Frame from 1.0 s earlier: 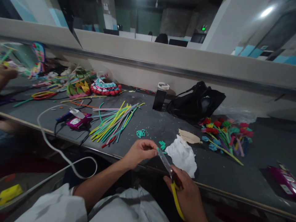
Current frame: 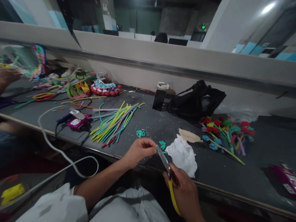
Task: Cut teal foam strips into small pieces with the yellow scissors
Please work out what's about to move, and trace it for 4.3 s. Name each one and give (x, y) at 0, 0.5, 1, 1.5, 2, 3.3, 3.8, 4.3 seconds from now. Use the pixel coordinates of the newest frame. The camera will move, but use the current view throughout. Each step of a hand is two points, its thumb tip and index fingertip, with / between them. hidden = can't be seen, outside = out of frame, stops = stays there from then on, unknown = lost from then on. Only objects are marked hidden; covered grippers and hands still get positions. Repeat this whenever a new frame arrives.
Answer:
yellow and red handled scissors: (169, 173) (168, 173) (176, 165) (178, 158) (167, 163) (170, 173) (171, 175) (179, 173)
small teal strip piece: (157, 147) (157, 148) (161, 154) (162, 157) (161, 154) (155, 148) (156, 148) (140, 136)
left hand: (158, 151)/(156, 149) (159, 152)/(156, 150) (161, 156)/(159, 154) (162, 158)/(161, 157) (162, 157)/(161, 157) (157, 151)/(155, 150) (157, 150)/(155, 149) (140, 139)/(141, 141)
right hand: (167, 174)/(168, 167) (166, 174)/(166, 167) (166, 163)/(166, 156) (164, 157)/(170, 149) (169, 164)/(165, 153) (170, 173)/(170, 165) (169, 173)/(168, 167) (169, 172)/(171, 169)

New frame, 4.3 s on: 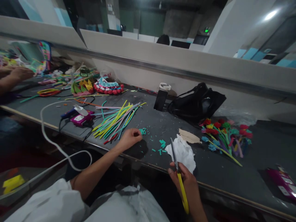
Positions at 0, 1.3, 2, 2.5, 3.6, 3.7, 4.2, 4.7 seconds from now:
left hand: (141, 137)/(142, 139) (160, 144)/(161, 144) (161, 144)/(164, 144) (167, 140)/(166, 140) (166, 143)/(166, 145) (166, 142)/(166, 145) (165, 144)/(165, 146) (164, 144)/(163, 147)
right hand: (169, 169)/(170, 167) (170, 168)/(170, 165) (170, 168)/(170, 165) (174, 166)/(177, 159) (175, 166)/(177, 158) (175, 166)/(177, 158) (176, 167)/(177, 158) (177, 168)/(176, 159)

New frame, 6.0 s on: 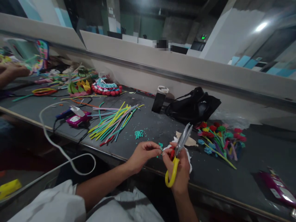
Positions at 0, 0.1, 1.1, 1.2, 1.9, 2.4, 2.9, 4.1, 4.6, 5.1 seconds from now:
yellow and red handled scissors: (173, 158) (172, 159) (168, 168) (168, 167) (173, 155) (176, 156) (172, 159) (168, 168) (168, 169) (169, 171)
small teal strip piece: (162, 152) (162, 152) (156, 144) (155, 143) (159, 151) (161, 153) (161, 153) (155, 144) (156, 144) (157, 146)
left hand: (163, 152)/(162, 151) (163, 152)/(161, 151) (157, 146)/(155, 146) (157, 146)/(155, 146) (158, 152)/(158, 153) (162, 153)/(160, 154) (162, 153)/(160, 153) (157, 146)/(154, 146) (157, 147)/(154, 147) (158, 149)/(156, 148)

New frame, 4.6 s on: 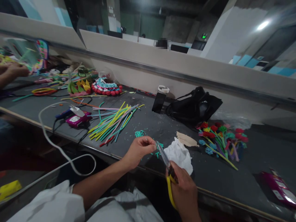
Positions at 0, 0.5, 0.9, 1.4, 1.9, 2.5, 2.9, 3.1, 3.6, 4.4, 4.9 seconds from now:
yellow and red handled scissors: (169, 170) (169, 173) (170, 174) (173, 172) (178, 170) (178, 170) (177, 169) (177, 168) (177, 165) (174, 166) (175, 169)
small teal strip piece: (156, 145) (157, 147) (157, 148) (154, 146) (141, 135) hidden hidden hidden hidden hidden hidden
left hand: (158, 148)/(155, 147) (158, 150)/(157, 149) (158, 151)/(156, 149) (153, 148)/(152, 147) (141, 136)/(140, 137) (160, 145)/(160, 147) (158, 147)/(159, 147) (157, 147)/(159, 147) (163, 144)/(162, 143) (165, 144)/(163, 142) (166, 146)/(164, 145)
right hand: (170, 171)/(169, 163) (168, 173)/(167, 165) (168, 174)/(166, 166) (166, 173)/(166, 170) (171, 170)/(172, 166) (170, 169)/(171, 166) (170, 168)/(170, 165) (169, 168)/(170, 164) (171, 165)/(172, 160) (176, 168)/(176, 159) (179, 171)/(176, 161)

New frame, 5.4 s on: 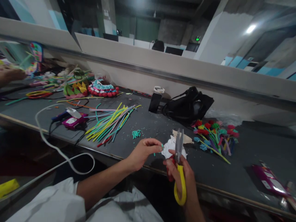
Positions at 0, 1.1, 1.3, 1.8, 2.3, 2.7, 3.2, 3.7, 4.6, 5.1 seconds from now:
yellow and red handled scissors: (179, 163) (170, 163) (171, 162) (166, 166) (166, 167) (170, 163) (167, 160) (165, 163) (165, 169) (165, 169)
small teal strip piece: (163, 147) (161, 153) (159, 149) (153, 143) (152, 143) (154, 155) (154, 161) (157, 155) (151, 145) (151, 145)
left hand: (163, 149)/(163, 148) (162, 155)/(162, 155) (159, 151)/(159, 150) (155, 145)/(153, 145) (154, 146)/(152, 145) (153, 156)/(152, 157) (154, 161)/(153, 162) (158, 155)/(156, 156) (153, 149)/(151, 148) (152, 149)/(149, 149)
right hand: (168, 160)/(170, 152) (166, 158)/(169, 150) (166, 158)/(168, 151) (165, 167)/(166, 158) (165, 167)/(165, 160) (160, 161)/(161, 154) (156, 161)/(161, 151) (161, 157)/(163, 151) (164, 170)/(164, 162) (165, 170)/(163, 163)

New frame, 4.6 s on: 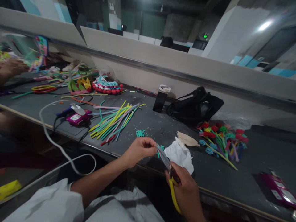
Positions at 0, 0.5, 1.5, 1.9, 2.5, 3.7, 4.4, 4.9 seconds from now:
yellow and red handled scissors: (170, 172) (170, 172) (180, 163) (176, 167) (169, 173) (183, 161) (193, 158) (192, 147)
small teal strip piece: (157, 147) (157, 148) (163, 160) (163, 157) (158, 149) (143, 136) (141, 134) hidden
left hand: (160, 151)/(156, 150) (158, 151)/(155, 151) (164, 162)/(162, 162) (163, 158)/(162, 158) (158, 151)/(157, 151) (144, 139)/(146, 140) (140, 134)/(139, 136) (141, 134)/(141, 135)
right hand: (169, 173)/(169, 165) (170, 173)/(168, 165) (166, 161)/(172, 153) (166, 161)/(170, 153) (164, 171)/(168, 162) (174, 160)/(177, 155) (185, 157)/(187, 150) (186, 147)/(190, 142)

